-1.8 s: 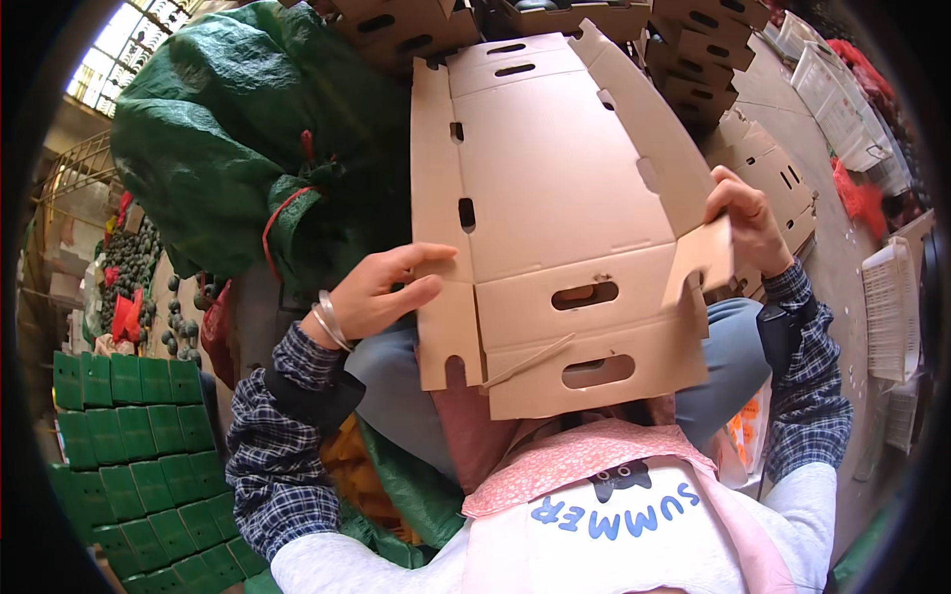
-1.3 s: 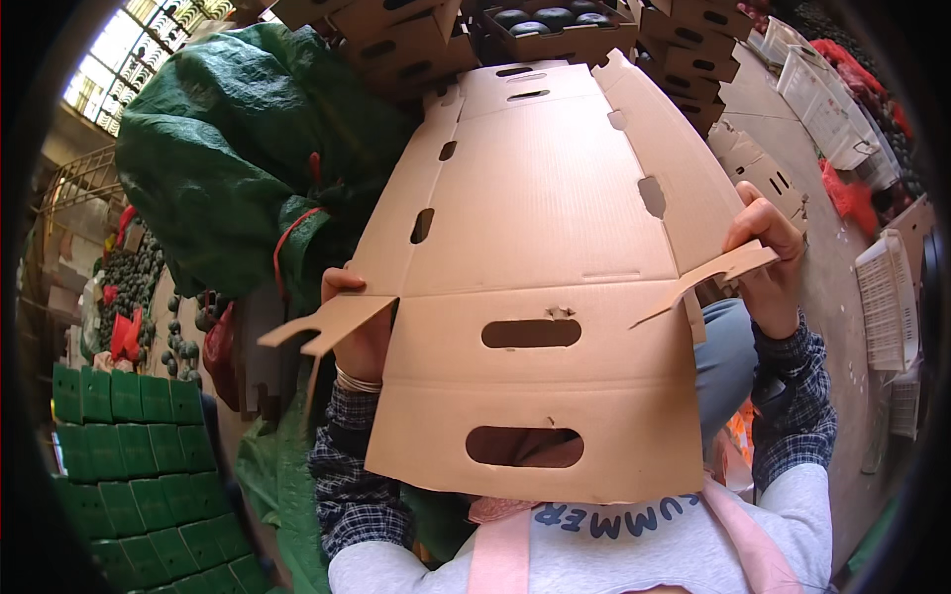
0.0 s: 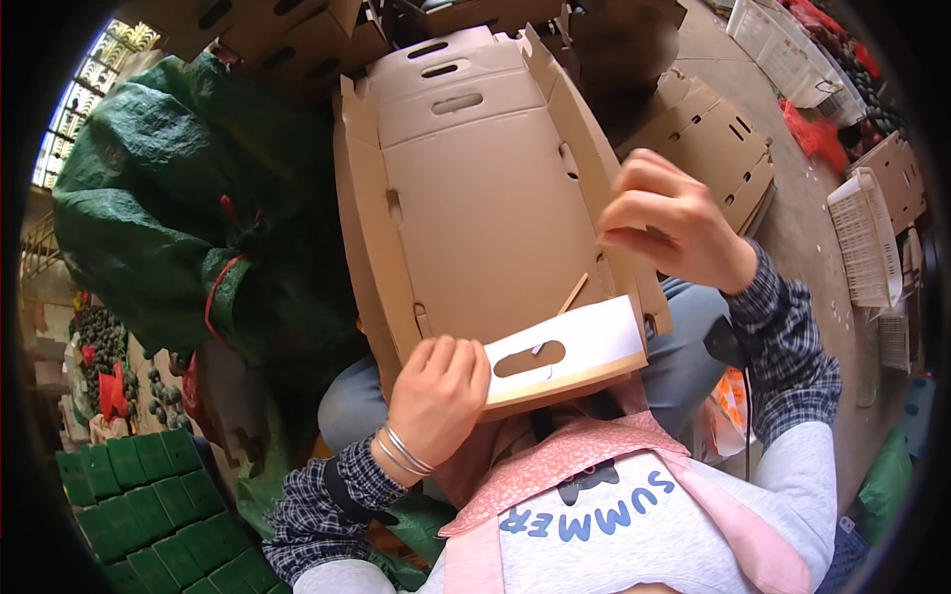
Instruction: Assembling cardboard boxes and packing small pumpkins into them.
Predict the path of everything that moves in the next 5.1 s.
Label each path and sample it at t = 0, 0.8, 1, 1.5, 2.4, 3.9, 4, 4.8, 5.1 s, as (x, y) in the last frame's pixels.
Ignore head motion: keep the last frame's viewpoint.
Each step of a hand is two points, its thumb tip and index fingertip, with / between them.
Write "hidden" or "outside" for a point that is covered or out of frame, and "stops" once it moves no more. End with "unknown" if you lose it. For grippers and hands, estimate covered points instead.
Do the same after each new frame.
brown cardboard box: (490, 230) (488, 216) (506, 215) (490, 234) (487, 290) (497, 153) (505, 154) (726, 158) (726, 158)
brown cardboard box: hidden hidden hidden hidden (476, 58) (476, 58) (476, 58) (481, 195) (480, 190)
thin cardboard scrap strip: (574, 293) (766, 139) hidden hidden hidden hidden hidden hidden hidden
left hand: (470, 389)/(470, 356) (571, 380)/(581, 333) (567, 386)/(612, 319) (555, 419)/(562, 396) (356, 181)/(360, 168) (365, 120)/(356, 122) (367, 114)/(361, 110) (408, 280)/(367, 252) (453, 296)/(406, 232)
right hand: (609, 254)/(611, 236) (730, 142)/(738, 142) (846, 180)/(859, 181) (595, 390)/(596, 378) (555, 117)/(528, 118) (571, 302)/(568, 268) (592, 294)/(593, 268) (590, 241)/(613, 160) (579, 257)/(596, 166)

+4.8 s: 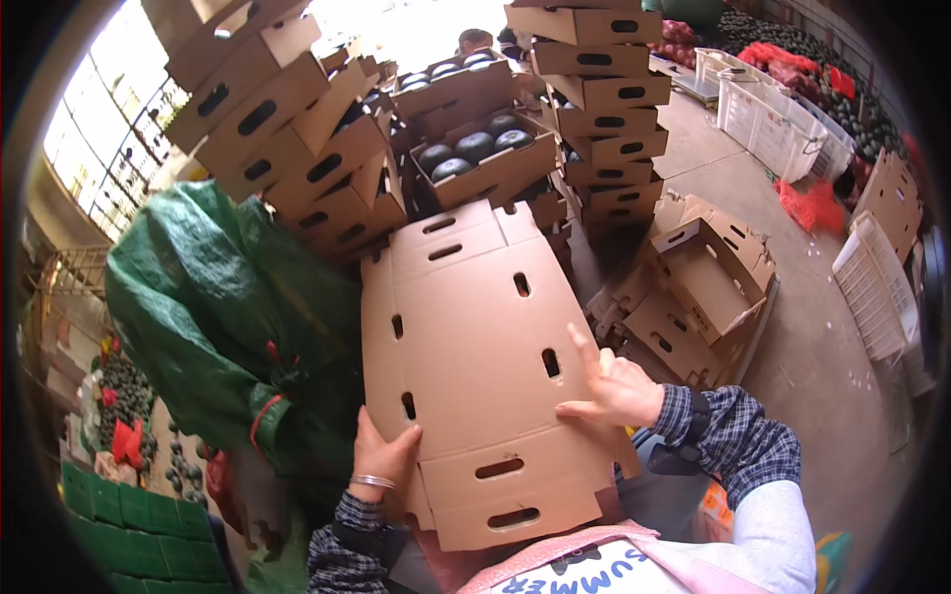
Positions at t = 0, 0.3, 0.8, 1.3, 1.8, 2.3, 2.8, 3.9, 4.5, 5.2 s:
brown cardboard box: (475, 364) (473, 363) (486, 365) (525, 369) (512, 351) (487, 382) (492, 405) (508, 363) (666, 303) (666, 307)
brown cardboard box: hidden hidden hidden hidden hidden hidden (467, 256) (467, 256) (489, 374) (484, 389)
left hand: (415, 431)/(383, 406) (448, 449)/(411, 398) (375, 459)/(375, 432) (383, 472)/(369, 443) (426, 470)/(407, 432) (436, 513)/(442, 490) (392, 329)/(403, 316) (406, 313)/(401, 311) (418, 413)/(370, 381) (444, 507)/(452, 420)
right hand: (565, 400)/(586, 324) (556, 414)/(571, 333) (583, 377)/(600, 369) (641, 553)/(605, 521) (551, 428)/(553, 406) (548, 486)/(515, 454) (537, 284)/(511, 296) (538, 513)/(522, 436) (665, 344)/(676, 334) (589, 457)/(536, 405)

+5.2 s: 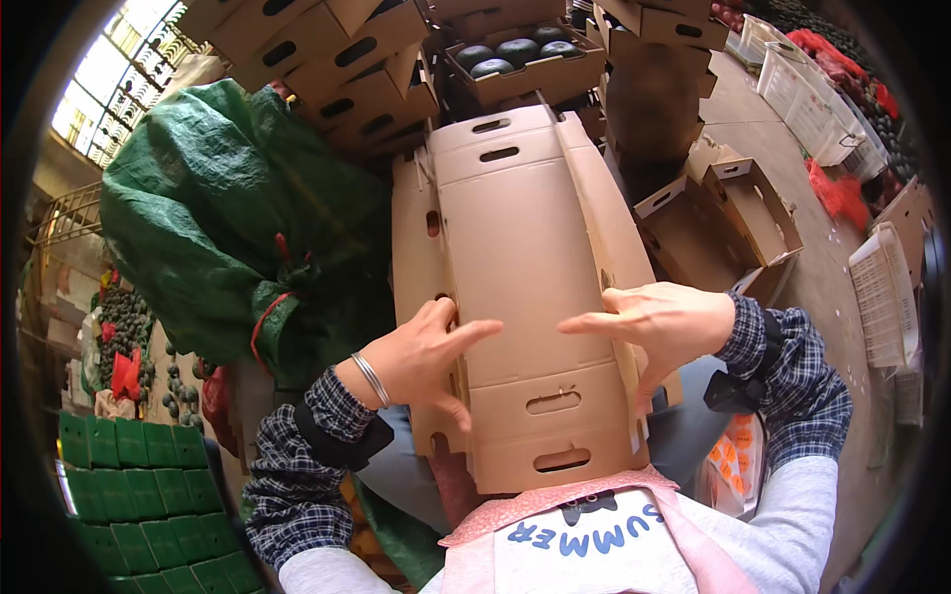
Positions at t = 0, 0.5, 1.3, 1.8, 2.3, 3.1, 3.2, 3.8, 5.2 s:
brown cardboard box: (520, 290) (531, 319) (522, 277) (545, 321) (537, 328) (516, 333) (564, 246) (778, 177) (757, 200)
brown cardboard box: hidden hidden (499, 133) (499, 133) (499, 133) (499, 133) (499, 133) (511, 270) (538, 295)
left hand: (466, 423)/(484, 321) (445, 450)/(441, 443) (494, 422)/(486, 372) (427, 211)/(412, 200) (442, 225)/(432, 195) (431, 220)/(419, 207) (411, 184)/(403, 189) (442, 339)/(383, 298) (440, 436)/(438, 431)
right hand: (628, 377)/(580, 311) (665, 417)/(672, 398) (626, 374)/(617, 328) (599, 174)/(599, 151) (600, 176)/(589, 164) (543, 336)/(528, 246) (606, 401)/(586, 340) (761, 223)/(765, 212) (661, 405)/(666, 395)

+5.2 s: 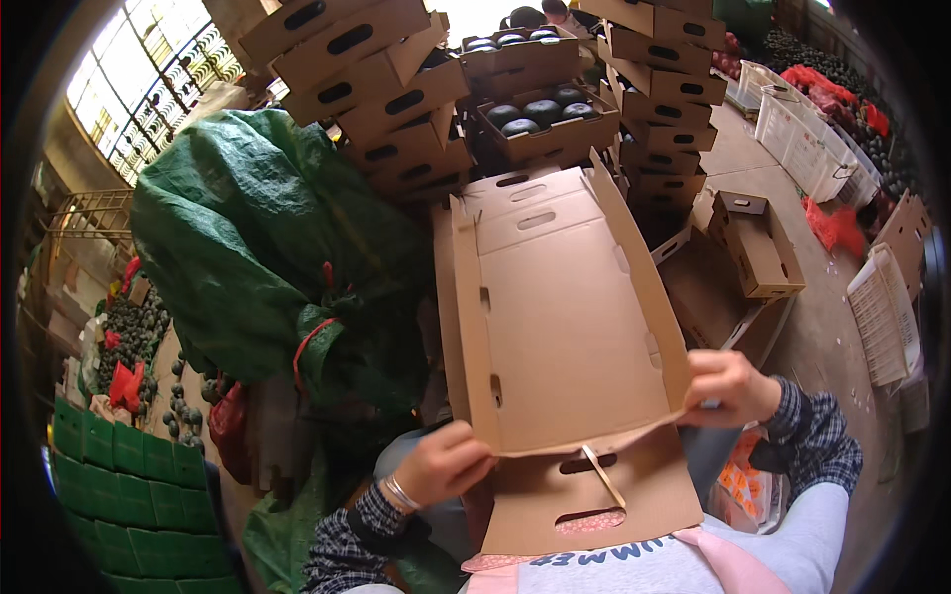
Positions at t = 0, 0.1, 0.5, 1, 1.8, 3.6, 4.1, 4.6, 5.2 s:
brown cardboard box: (565, 334) (566, 355) (552, 316) (554, 353) (555, 362) (606, 345) (604, 298) (586, 297) (690, 260)
brown cardboard box: (513, 186) (513, 186) (513, 186) (513, 186) (513, 186) (513, 186) (513, 186) (513, 186) (554, 316)
left hand: (480, 457)/(479, 451) (493, 512)/(507, 488) (498, 417)/(493, 401) (536, 505)/(528, 489) (533, 235)/(522, 206) (513, 265)/(511, 244) (528, 224)/(530, 220) (471, 216)/(466, 214) (471, 360)/(431, 320)
right hand: (682, 417)/(686, 408) (691, 465)/(679, 453) (653, 398)/(671, 384) (637, 482)/(622, 469) (611, 258)/(596, 233) (643, 233)/(628, 218) (620, 250)/(591, 218) (637, 426)/(619, 372) (725, 320)/(720, 311)

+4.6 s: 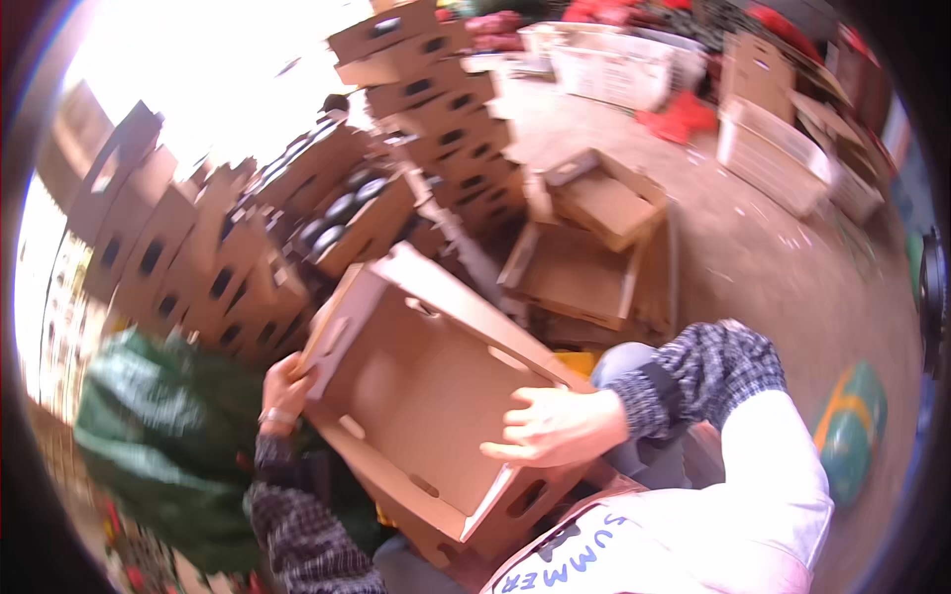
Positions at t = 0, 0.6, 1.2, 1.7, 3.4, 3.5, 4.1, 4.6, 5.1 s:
brown cardboard box: (431, 394) (534, 269) (540, 275) stops
brown cardboard box: (513, 512) (429, 405) (416, 417) (389, 433) (453, 424) (453, 423) (430, 410) (434, 411) (447, 417)
left hand: (313, 372)/(308, 373) (388, 486)/(341, 469) (414, 467)/(358, 438) (327, 501)/(335, 491) (476, 593)/(459, 556) (470, 582)/(456, 553) (471, 526)/(429, 491) (471, 525)/(444, 487) (497, 543)/(489, 523)
right hand: (545, 472)/(491, 446) (601, 297)/(590, 293) (508, 401)/(477, 334) (483, 315)/(487, 311) (611, 474)/(579, 459) (602, 466)/(574, 459) (537, 467)/(513, 437) (551, 460)/(526, 441) (574, 473)/(551, 459)

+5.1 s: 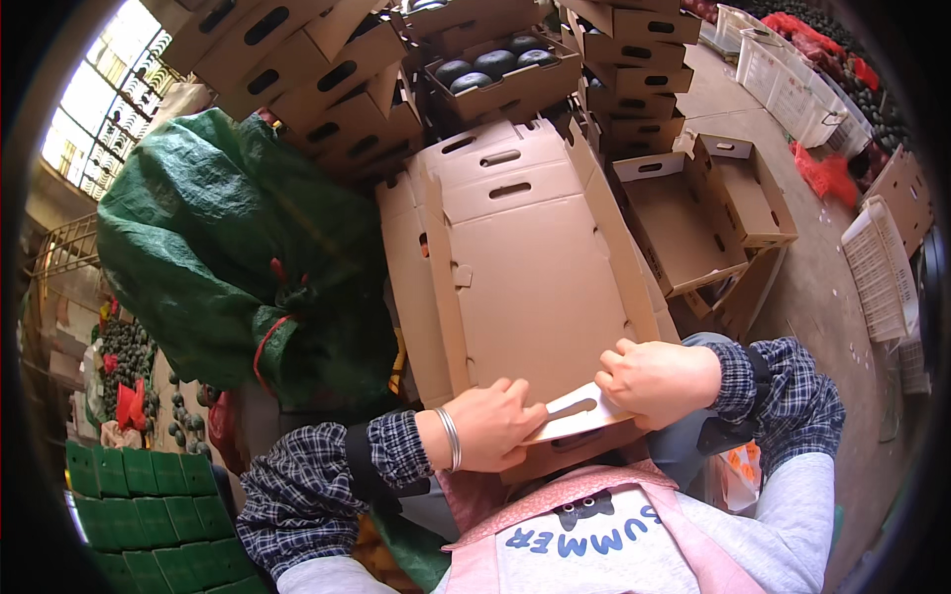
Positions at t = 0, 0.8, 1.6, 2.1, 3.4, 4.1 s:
brown cardboard box: (535, 297) (545, 328) (580, 310) (574, 306) (610, 258) (766, 173)
brown cardboard box: (409, 282) (409, 282) (409, 282) (409, 282) (409, 282) (527, 279)
left hand: (524, 454)/(527, 429) (460, 293)/(456, 277) (424, 217)/(448, 215) (435, 228)/(422, 210) (446, 180)/(439, 156) (436, 336)/(407, 312)
right hand: (635, 419)/(621, 393) (587, 211)/(578, 181) (594, 188)/(570, 200) (590, 196)/(600, 159) (618, 274)/(618, 230) (642, 229)/(679, 203)

